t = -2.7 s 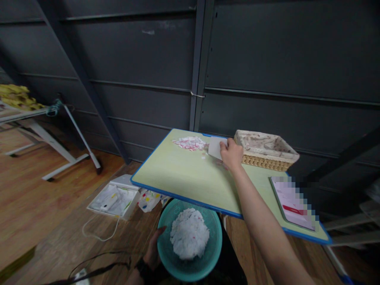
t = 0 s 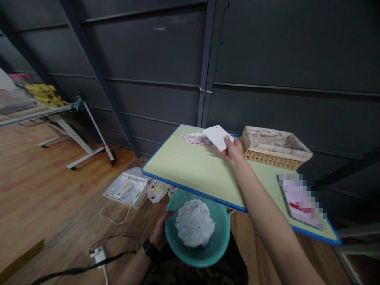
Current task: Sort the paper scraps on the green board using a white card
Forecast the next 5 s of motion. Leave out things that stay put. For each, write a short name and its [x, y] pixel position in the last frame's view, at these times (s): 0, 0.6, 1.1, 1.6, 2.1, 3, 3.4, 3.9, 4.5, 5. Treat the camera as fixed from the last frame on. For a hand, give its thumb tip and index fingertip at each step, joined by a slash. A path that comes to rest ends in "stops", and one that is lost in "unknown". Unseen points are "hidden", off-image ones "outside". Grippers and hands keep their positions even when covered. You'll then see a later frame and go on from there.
white card: [218, 138] [225, 138] [217, 144] [216, 145] [217, 144] [198, 149] [203, 150] [238, 134] [233, 141] [229, 143]
teal plastic basket of white paper scraps: [197, 227] [206, 235] [204, 232] [202, 231] stops
left hand: [175, 214]/[180, 211] [184, 218]/[192, 215] [183, 217]/[190, 215] [183, 218]/[189, 215] [181, 217]/[188, 215] stops
right hand: [224, 136]/[226, 137] [229, 144]/[229, 140] [225, 148]/[222, 145] [224, 148]/[224, 147] [224, 146]/[227, 146] [202, 158]/[200, 156] [201, 161]/[198, 159] [240, 138]/[240, 134] [238, 140]/[237, 138] [234, 142]/[235, 140]

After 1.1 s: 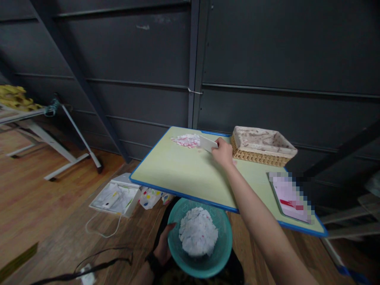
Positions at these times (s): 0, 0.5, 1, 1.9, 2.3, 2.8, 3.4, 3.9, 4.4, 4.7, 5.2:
white card: [208, 145] [207, 146] [209, 145] [189, 152] [195, 152] [229, 135] [224, 141] [220, 144] [214, 145] [208, 146] [203, 151]
teal plastic basket of white paper scraps: [199, 237] [198, 236] [197, 236] [197, 237] [196, 236] [196, 236] [196, 236] [196, 236] [196, 235] [196, 235] [190, 237]
left hand: [177, 224]/[185, 220] [177, 225]/[184, 220] [176, 224]/[182, 221] [175, 224]/[182, 220] [176, 224]/[181, 220] [176, 224]/[182, 219] [175, 223]/[182, 220] [175, 223]/[182, 220] [175, 223]/[182, 219] [174, 222]/[181, 220] [168, 221]/[171, 220]
right hand: [216, 148]/[214, 146] [215, 149]/[215, 148] [215, 147]/[219, 147] [194, 161]/[192, 159] [193, 164]/[190, 161] [230, 138]/[230, 134] [229, 141]/[228, 138] [225, 142]/[226, 140] [218, 143]/[221, 142] [213, 144]/[218, 143] [208, 152]/[213, 148]

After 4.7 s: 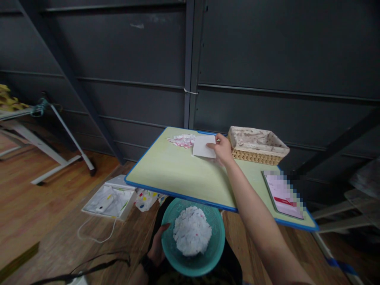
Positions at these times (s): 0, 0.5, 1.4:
white card: [204, 146] [200, 152] [188, 185]
teal plastic basket of white paper scraps: [193, 236] [187, 238] [178, 228]
left hand: [171, 224]/[179, 221] [165, 223]/[168, 222] [150, 210]/[153, 211]
right hand: [209, 145]/[214, 143] [204, 152]/[209, 148] [196, 183]/[194, 178]

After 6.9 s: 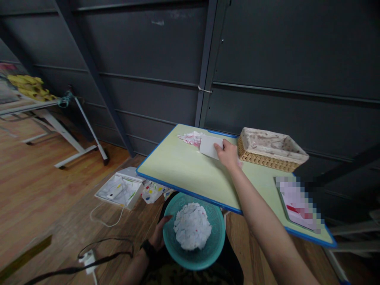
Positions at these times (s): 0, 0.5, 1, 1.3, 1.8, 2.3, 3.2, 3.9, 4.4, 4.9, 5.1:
white card: [211, 147] [215, 146] [214, 145] [210, 138] [280, 200] [231, 198] [213, 147] [218, 150] [221, 147] [220, 150] [218, 149]
right hand: [216, 145]/[218, 148] [219, 143]/[221, 148] [219, 142]/[221, 148] [215, 141]/[218, 148] [281, 214]/[286, 210] [241, 215]/[235, 206] [220, 146]/[223, 151] [224, 148]/[230, 152] [228, 145]/[230, 149] [226, 147]/[227, 150] [225, 147]/[225, 149]

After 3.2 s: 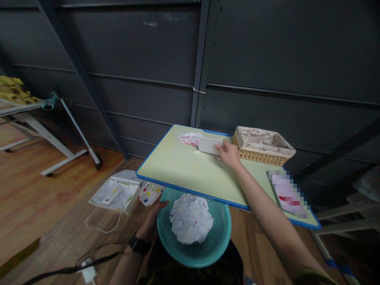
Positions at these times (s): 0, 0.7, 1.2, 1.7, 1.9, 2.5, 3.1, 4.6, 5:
white card: [210, 146] [215, 149] [218, 146] [217, 149] [215, 148] [215, 151] [202, 162] [209, 146] [210, 145]
small white paper scrap: [197, 152] [197, 152] [197, 152] [204, 158] [204, 158] [200, 163] [194, 173] hidden hidden
left hand: [170, 204]/[173, 204] [169, 205]/[171, 196] [169, 202]/[170, 196] [168, 204]/[170, 199] [168, 203]/[171, 198] [167, 202]/[169, 195] [166, 202]/[169, 197] [166, 203]/[167, 194] [167, 205]/[170, 199]
right hand: [216, 145]/[220, 150] [220, 147]/[226, 151] [224, 144]/[225, 147] [222, 146]/[223, 148] [221, 146]/[221, 148] [220, 149]/[221, 149] [209, 163]/[213, 161] [214, 149]/[215, 146] [215, 149]/[217, 146]

